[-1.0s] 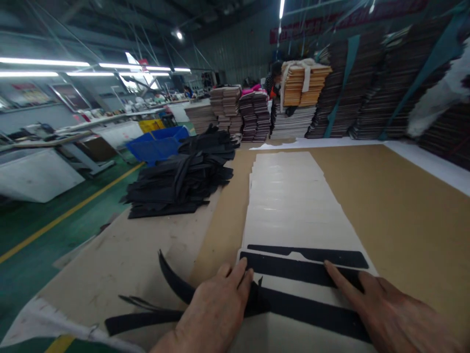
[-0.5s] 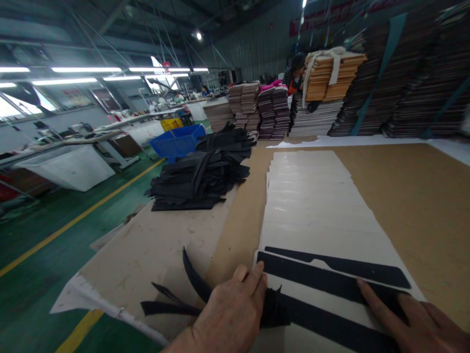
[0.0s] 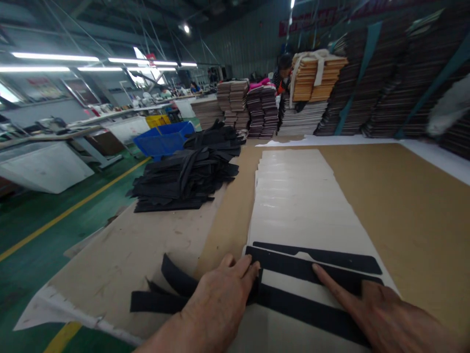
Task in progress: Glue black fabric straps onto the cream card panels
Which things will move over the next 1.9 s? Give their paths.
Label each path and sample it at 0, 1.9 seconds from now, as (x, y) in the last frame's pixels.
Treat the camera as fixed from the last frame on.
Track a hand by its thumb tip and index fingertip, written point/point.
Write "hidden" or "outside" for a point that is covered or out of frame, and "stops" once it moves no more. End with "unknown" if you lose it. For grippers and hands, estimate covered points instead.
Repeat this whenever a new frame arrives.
left hand: (241, 301)/(258, 265) (230, 300)/(260, 263)
right hand: (372, 309)/(321, 272) (395, 324)/(341, 276)

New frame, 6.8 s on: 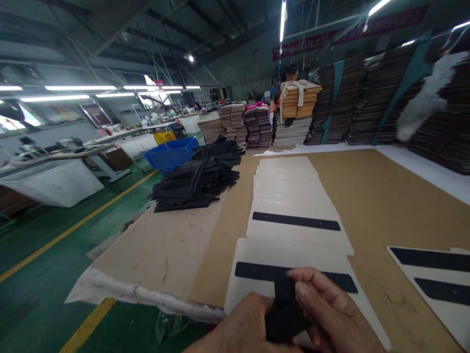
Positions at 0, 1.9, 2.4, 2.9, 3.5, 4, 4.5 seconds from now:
bunch of black fabric straps: (281, 316) (273, 296) (233, 284) (206, 276) (212, 273) stops
black fabric strap: hidden (309, 268) (314, 269) (320, 269) (292, 257) (288, 251) (287, 250)
left hand: outside (297, 305)/(297, 330) unknown
right hand: (294, 286)/(288, 286) (319, 269)/(307, 253) unknown

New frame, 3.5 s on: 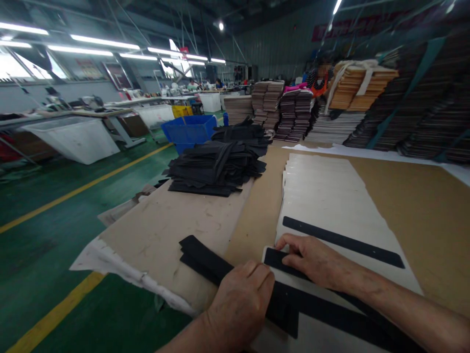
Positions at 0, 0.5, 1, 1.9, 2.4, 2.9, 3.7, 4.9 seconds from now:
bunch of black fabric straps: (231, 279) (232, 279) (232, 278) (232, 277) (231, 276) (230, 277) (217, 259) hidden
black fabric strap: (345, 292) (336, 281) (334, 279) (335, 281) (335, 280) (334, 280) (327, 277) (322, 274)
left hand: (267, 293)/(274, 284) (270, 295)/(274, 284) (269, 295)/(274, 285) (268, 296)/(275, 286) (265, 296)/(275, 284) (261, 297)/(272, 278) (241, 286)/(268, 274) unknown
right hand: (286, 259)/(277, 258) (287, 262)/(279, 268) (284, 261)/(276, 266) (286, 260)/(279, 271) (285, 260)/(274, 267) (284, 259)/(275, 269) (416, 308)/(399, 294) (410, 299)/(411, 304)

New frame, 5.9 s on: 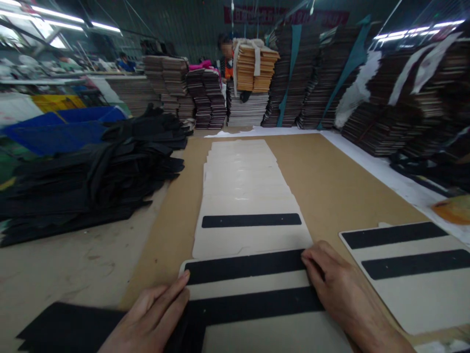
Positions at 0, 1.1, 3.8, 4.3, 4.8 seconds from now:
bunch of black fabric straps: (99, 331) (110, 343) hidden outside outside
cream card panel: (256, 316) (256, 316) outside (256, 323) (258, 309)
black fabric strap: (248, 266) (253, 268) (249, 282) (248, 288) (248, 292)
left hand: (149, 340)/(192, 291) (162, 324)/(198, 278) unknown
right hand: (310, 257)/(302, 263) (332, 285)/(286, 261) (337, 334)/(307, 253) unknown

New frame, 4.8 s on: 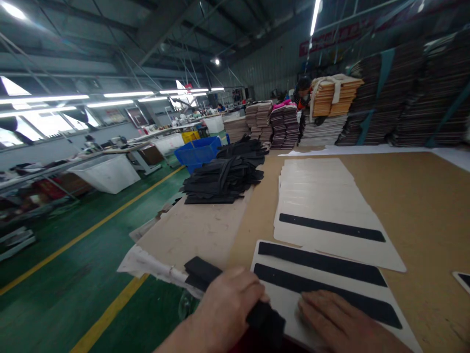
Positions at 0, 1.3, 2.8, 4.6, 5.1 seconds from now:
bunch of black fabric straps: (231, 294) (222, 270) (222, 267) hidden hidden
black fabric strap: (319, 263) (316, 261) (314, 258) (304, 253) (303, 253)
left hand: (263, 301)/(265, 302) (251, 278)/(260, 265) (249, 281)/(260, 266) unknown

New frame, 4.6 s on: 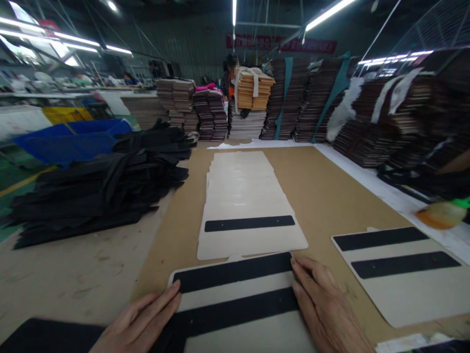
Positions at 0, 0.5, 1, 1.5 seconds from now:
right hand: (297, 287)/(288, 265) (297, 286)/(290, 263) (307, 283)/(302, 261) (297, 286)/(290, 264)

